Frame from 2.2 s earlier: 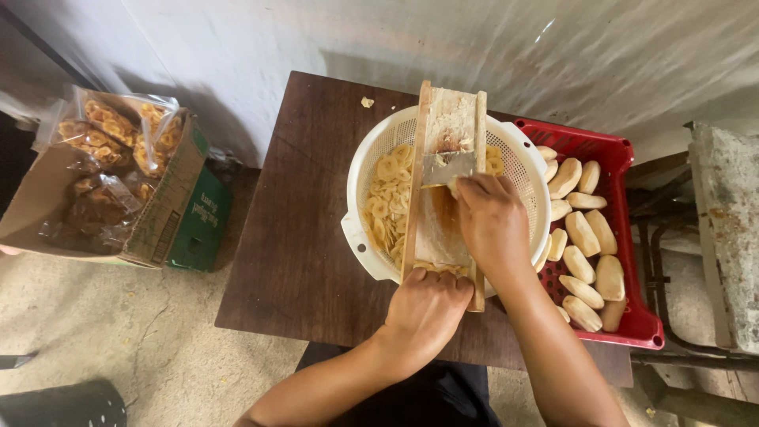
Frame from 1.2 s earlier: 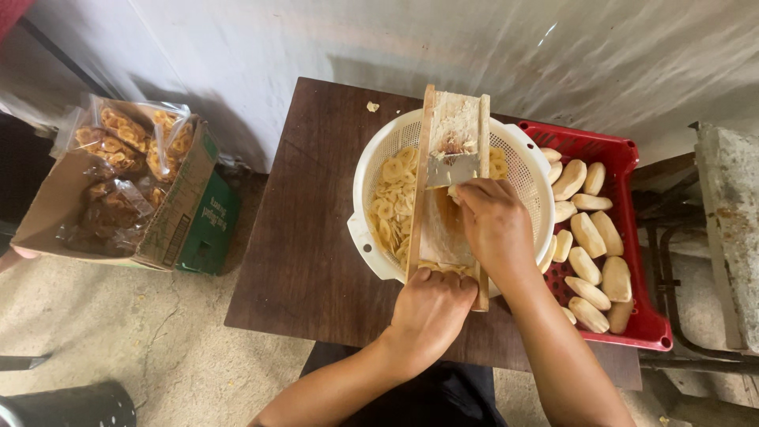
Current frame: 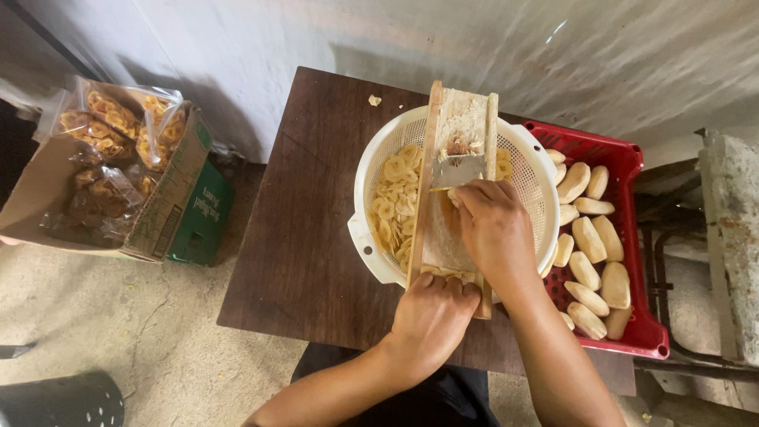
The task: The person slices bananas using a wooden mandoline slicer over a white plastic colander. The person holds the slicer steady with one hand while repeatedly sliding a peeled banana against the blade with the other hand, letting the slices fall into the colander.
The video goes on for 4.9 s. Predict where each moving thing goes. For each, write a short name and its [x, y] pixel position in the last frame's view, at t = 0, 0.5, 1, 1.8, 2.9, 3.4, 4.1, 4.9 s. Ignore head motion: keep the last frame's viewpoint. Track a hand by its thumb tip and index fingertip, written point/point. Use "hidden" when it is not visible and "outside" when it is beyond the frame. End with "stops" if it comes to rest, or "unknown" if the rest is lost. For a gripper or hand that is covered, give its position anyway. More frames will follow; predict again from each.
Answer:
peeled banana piece: [454, 197] [447, 160] [461, 213] [449, 167] [462, 186] [467, 195] [446, 214] [474, 182]
left hand: [461, 304]/[459, 307] [463, 302]/[460, 306] [476, 303]/[461, 304] [464, 302]/[462, 304] [461, 301]/[459, 302] [462, 299]/[459, 301] [480, 301]/[460, 304] [462, 301]/[458, 304]
right hand: [465, 203]/[460, 192] [457, 163]/[455, 156] [467, 222]/[467, 210] [452, 168]/[456, 167] [468, 193]/[468, 180] [472, 204]/[475, 190] [454, 226]/[454, 216] [480, 184]/[480, 172]

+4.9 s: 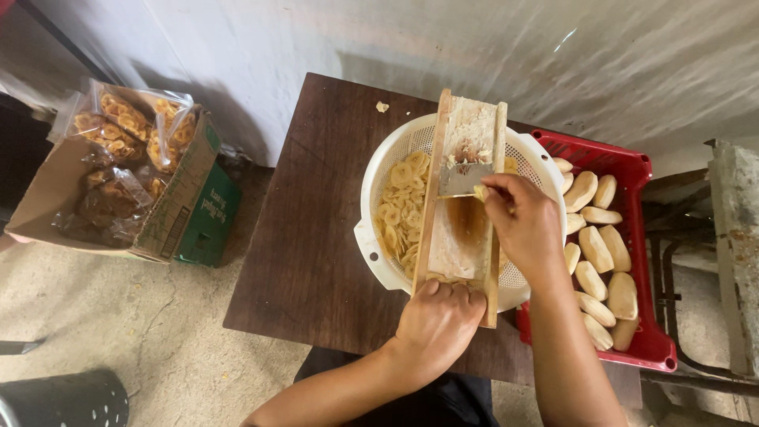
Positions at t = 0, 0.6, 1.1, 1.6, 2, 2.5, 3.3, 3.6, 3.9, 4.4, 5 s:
peeled banana piece: [482, 192] [493, 145] [463, 220] [468, 211] [488, 186] [474, 212] [465, 186] [469, 176] [468, 176] [473, 194] [473, 203]
right hand: [487, 194]/[487, 182] [490, 146]/[493, 126] [466, 236]/[464, 211] [473, 208]/[474, 197] [489, 188]/[489, 175] [478, 216]/[471, 199] [473, 186]/[470, 171] [469, 179]/[472, 165] [466, 179]/[471, 165] [473, 203]/[474, 187] [478, 216]/[473, 199]

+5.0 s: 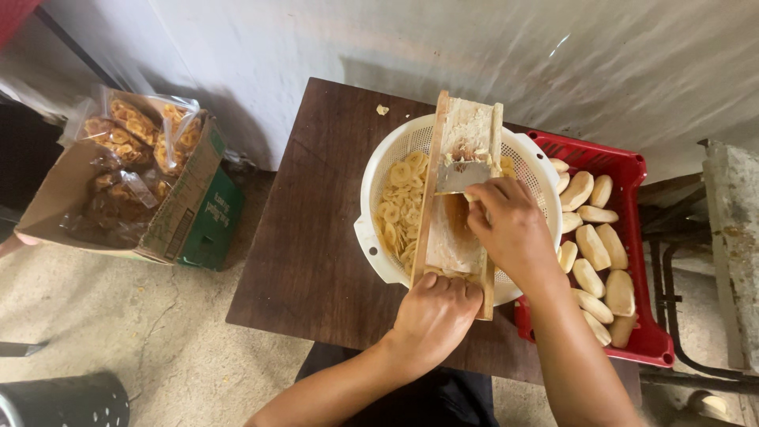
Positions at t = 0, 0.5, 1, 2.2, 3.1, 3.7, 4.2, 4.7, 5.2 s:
peeled banana piece: [470, 197] [466, 208] [462, 188] [463, 187] [463, 186] [463, 187] [467, 186] [467, 178] [470, 202]
right hand: [474, 210]/[470, 193] [470, 211]/[467, 197] [464, 192]/[465, 182] [464, 191]/[468, 175] [462, 194]/[464, 176] [467, 195]/[460, 179] [473, 190]/[472, 173] [467, 185]/[472, 169] [475, 212]/[473, 192]

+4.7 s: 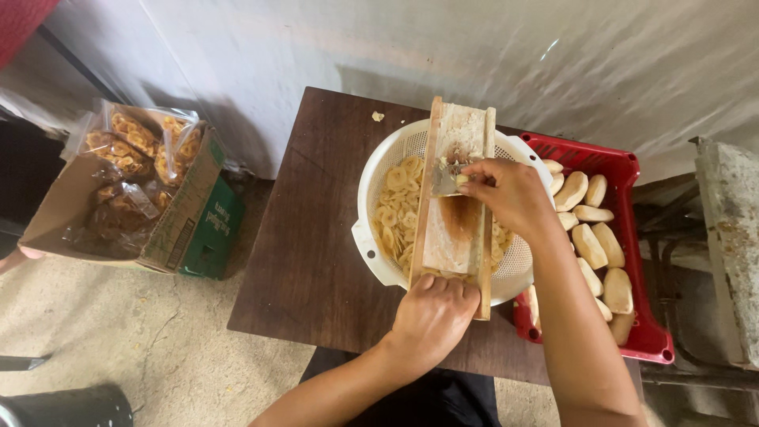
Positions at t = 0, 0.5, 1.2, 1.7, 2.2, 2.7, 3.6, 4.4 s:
peeled banana piece: [461, 180] [465, 203] [459, 192] [454, 197] [455, 195] [456, 188] [461, 175] [458, 201]
right hand: [462, 187]/[467, 171] [470, 213]/[467, 193] [462, 199]/[465, 185] [457, 197]/[463, 184] [456, 191]/[463, 180] [459, 191]/[460, 178] [464, 180]/[467, 170] [467, 207]/[461, 197]

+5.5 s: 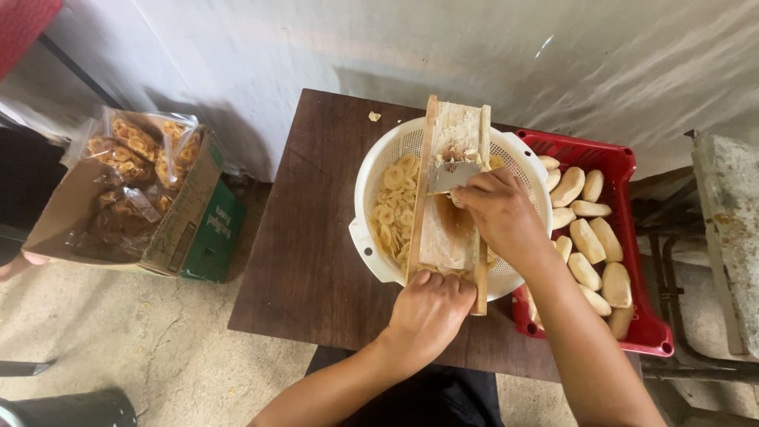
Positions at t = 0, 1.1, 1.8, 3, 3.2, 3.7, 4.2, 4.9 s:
peeled banana piece: [457, 199] [455, 193] [452, 193] [450, 186] [452, 191] [451, 189] [449, 195] [450, 181]
right hand: [466, 203]/[458, 195] [460, 194]/[459, 187] [452, 193]/[455, 181] [453, 189]/[457, 176] [456, 196]/[450, 179] [460, 197]/[452, 177] [458, 197]/[449, 183] [459, 185]/[458, 174]

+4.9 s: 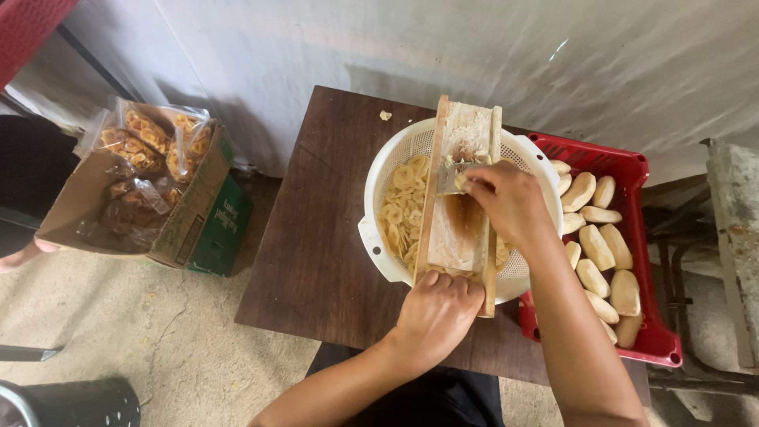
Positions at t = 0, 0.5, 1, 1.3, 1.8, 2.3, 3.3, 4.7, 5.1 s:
peeled banana piece: [461, 181] [462, 203] [463, 200] [462, 208] [467, 211] [459, 197] [460, 203] [453, 195] [449, 192]
right hand: [470, 186]/[470, 175] [467, 204]/[469, 198] [468, 209]/[468, 188] [467, 215]/[460, 190] [467, 214]/[467, 198] [470, 205]/[458, 192] [468, 212]/[460, 198] [454, 194]/[459, 181] [450, 193]/[457, 184]

